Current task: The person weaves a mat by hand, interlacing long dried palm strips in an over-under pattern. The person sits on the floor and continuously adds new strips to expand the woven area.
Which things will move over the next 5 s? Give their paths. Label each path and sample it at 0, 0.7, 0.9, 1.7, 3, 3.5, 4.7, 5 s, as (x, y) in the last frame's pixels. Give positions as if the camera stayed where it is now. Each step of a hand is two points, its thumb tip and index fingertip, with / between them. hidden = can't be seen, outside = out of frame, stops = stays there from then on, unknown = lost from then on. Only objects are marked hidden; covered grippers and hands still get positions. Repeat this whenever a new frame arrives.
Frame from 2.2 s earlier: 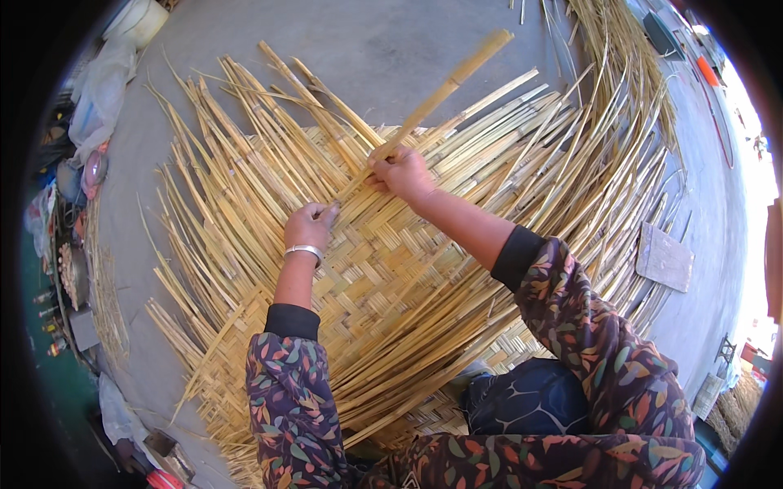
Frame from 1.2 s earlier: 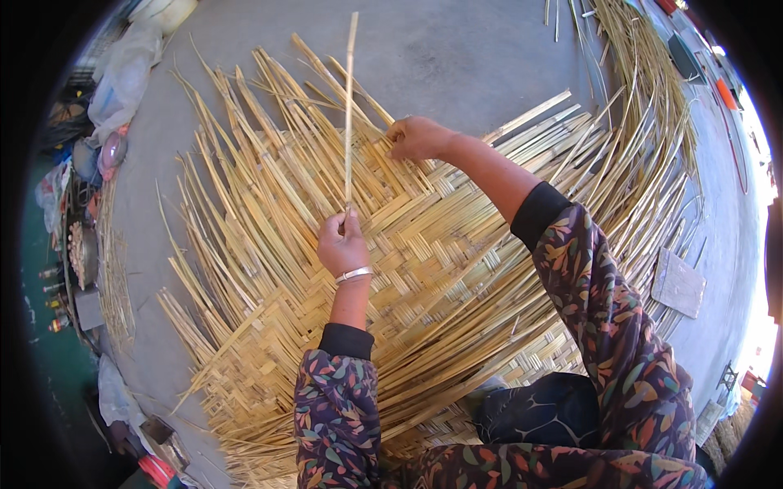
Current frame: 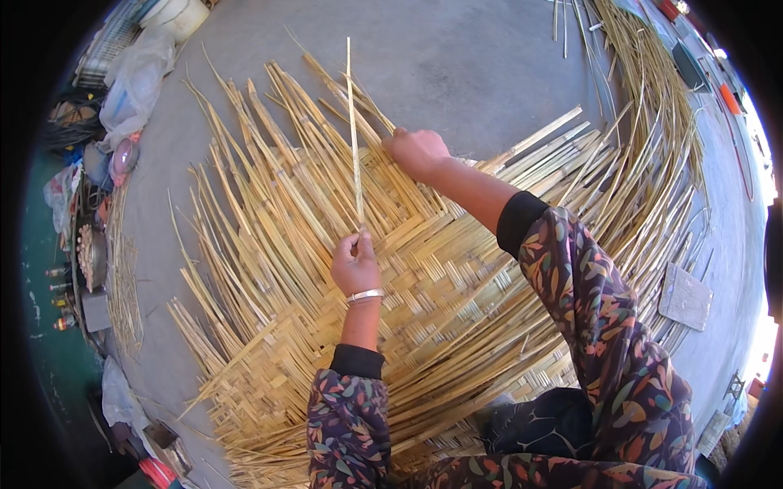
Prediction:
short flat palm strip: (355, 137) (332, 140) (321, 163) (406, 137) (454, 177) (467, 178) (455, 178) (455, 178)
left hand: (363, 233)/(360, 240) (357, 231)/(358, 237) (355, 231)/(357, 237) (367, 233)/(367, 232) (382, 262)/(360, 239) (382, 267)/(366, 241) (379, 269)/(365, 240) (377, 271)/(364, 241)
right hand: (396, 153)/(397, 152) (382, 182)/(384, 174) (385, 180)/(383, 173) (392, 154)/(388, 146) (484, 151)/(474, 145) (488, 157)/(478, 151) (455, 207)/(441, 199) (448, 206)/(436, 201)

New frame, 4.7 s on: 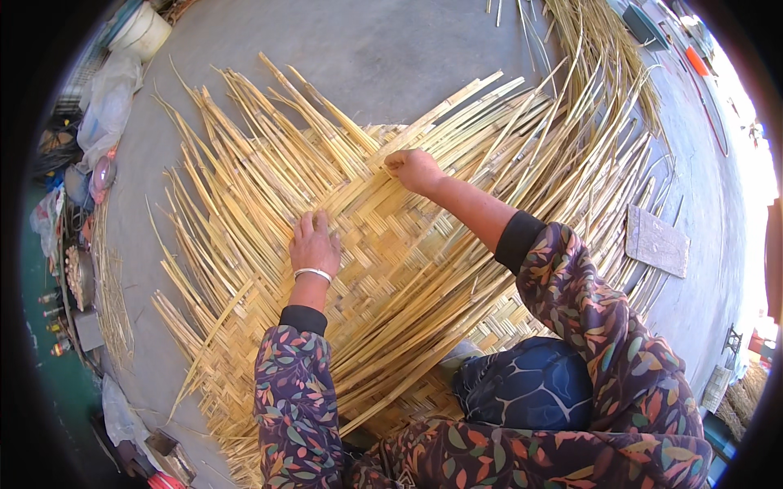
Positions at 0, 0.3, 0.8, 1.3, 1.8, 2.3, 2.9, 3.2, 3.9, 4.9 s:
short flat palm strip: (398, 147) (398, 146) (366, 167) (366, 167) hidden hidden hidden hidden hidden hidden
long flat palm strip: (214, 330) (214, 330) (214, 330) (214, 330) (186, 349) (174, 319) (154, 256) (167, 222) (198, 190) (210, 310)
left hand: (335, 237)/(320, 212) (334, 239)/(319, 213) (272, 258)/(269, 241) (220, 330)/(229, 325) (201, 334)/(208, 324) (215, 291)/(221, 281) (249, 263)/(243, 270) (244, 268)/(237, 267) (250, 260)/(248, 260) (215, 303)/(213, 298)
right hand: (398, 171)/(386, 166) (392, 171)/(381, 169) (397, 193)/(373, 175) (396, 183)/(376, 176) (262, 276)/(259, 270) (259, 281)/(259, 272) (250, 271)/(254, 267) (254, 264)/(261, 262) (261, 253)/(270, 256) (266, 268)/(263, 267)

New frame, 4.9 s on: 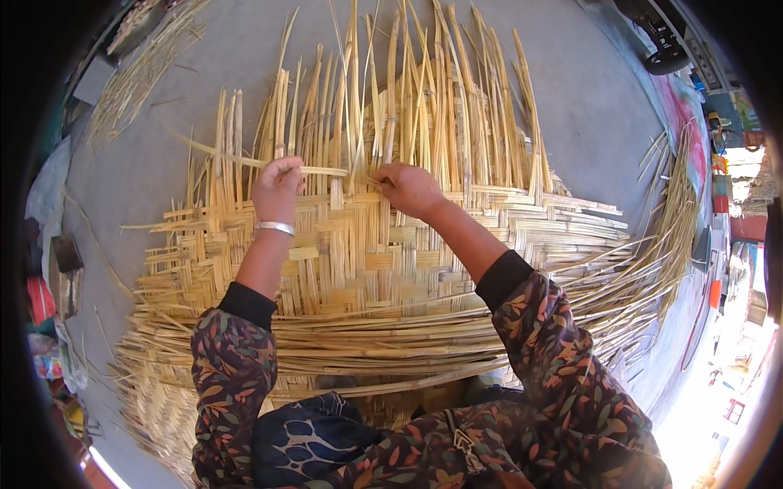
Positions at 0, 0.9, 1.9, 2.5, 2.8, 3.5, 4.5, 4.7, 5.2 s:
long flat palm strip: (279, 166) (261, 199) (181, 211) (195, 205) (229, 197) (247, 201) (336, 88) (340, 81) (243, 140)
left hand: (299, 165)/(299, 158) (285, 195)/(282, 187) (171, 218)/(168, 216) (174, 214)/(176, 211) (180, 213)/(180, 212) (288, 252)/(289, 248) (313, 162)/(305, 164) (310, 161)/(301, 157) (273, 148)/(274, 139)
right hand: (388, 184)/(380, 180) (391, 210)/(385, 195) (403, 209)/(393, 188) (400, 211)/(392, 191) (401, 212)/(393, 191) (363, 199)/(358, 193) (335, 181)/(341, 182) (336, 181)/(341, 182) (330, 186)/(332, 182)

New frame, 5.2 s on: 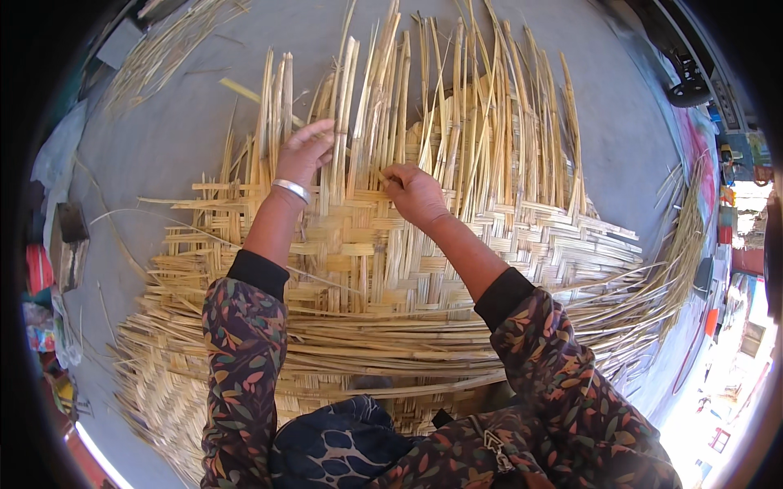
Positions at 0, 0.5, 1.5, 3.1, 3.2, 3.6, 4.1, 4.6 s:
long flat palm strip: (300, 122) (306, 97) (264, 181) (275, 119) stops
left hand: (332, 136)/(332, 126) (327, 107)/(313, 103) (255, 169)/(263, 170) (281, 159)/(273, 167) (281, 159)/(273, 168) (278, 166)/(276, 157) (289, 169)/(285, 165) (302, 159)/(291, 163)
right hand: (385, 183)/(386, 179) (387, 182)/(389, 179) (336, 185)/(333, 183) (321, 178)/(327, 176) stops

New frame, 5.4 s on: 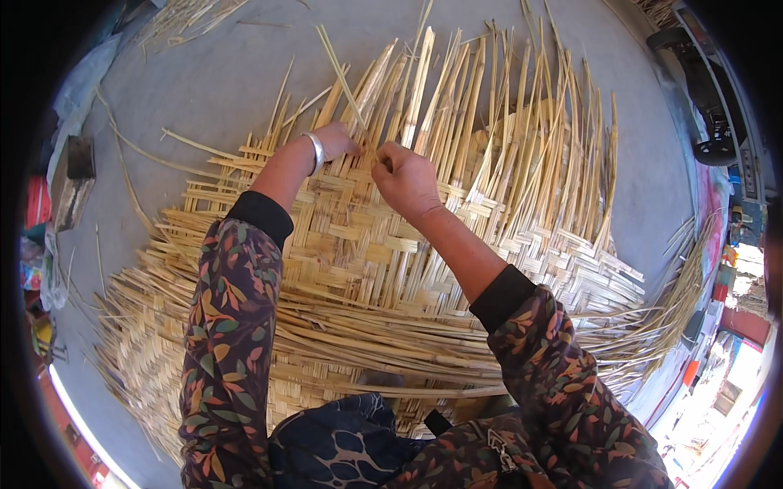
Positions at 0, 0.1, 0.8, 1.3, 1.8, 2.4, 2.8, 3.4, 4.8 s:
long flat palm strip: (345, 83) (345, 83) (395, 90) (375, 93) (305, 142) (308, 158) stops
left hand: (365, 152)/(356, 147) (365, 152)/(356, 147) (364, 145)/(351, 143) (361, 142)/(356, 139) (318, 145)/(319, 140) (315, 162)/(315, 152) (319, 192)/(314, 169) (320, 186)/(319, 170) (368, 204)/(366, 179)
right hand: (380, 166)/(383, 163) (379, 166)/(382, 163) (382, 161)/(390, 159) (372, 165)/(375, 162) (380, 167)/(375, 163) (380, 195)/(376, 187) (379, 205)/(370, 183) (379, 225)/(369, 205) (457, 237)/(453, 213)

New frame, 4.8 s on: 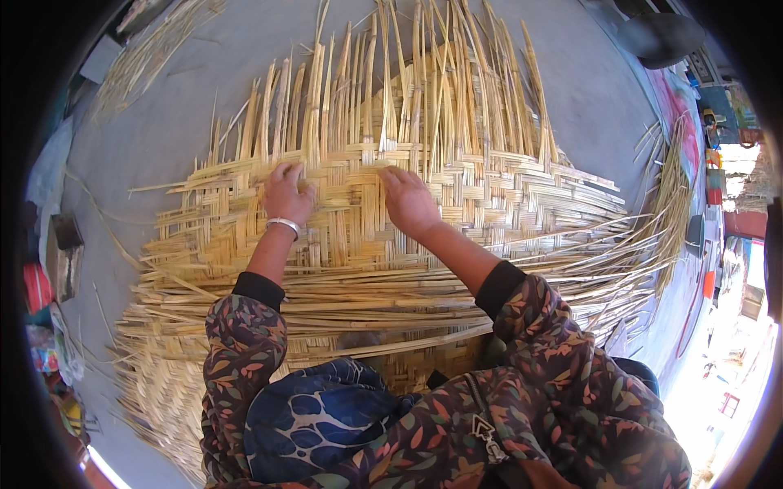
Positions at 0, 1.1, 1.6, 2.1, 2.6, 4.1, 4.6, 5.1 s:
long narrow palm strip: hidden hidden (402, 264) (392, 245) (390, 236) (398, 254) (398, 237) (400, 240)
left hand: (307, 188)/(301, 168) (311, 222)/(310, 202) (335, 279)/(333, 269) (318, 257)/(313, 253) (299, 251)/(291, 251) (319, 291)/(318, 283) (316, 285)/(313, 267) (321, 269)/(310, 267)
right hand: (391, 190)/(382, 170) (396, 179)/(381, 161) (453, 267)/(443, 262) (450, 251)/(451, 246) (471, 232)/(477, 233) (457, 277)/(457, 273) (456, 260)/(458, 259) (458, 266)/(453, 258)

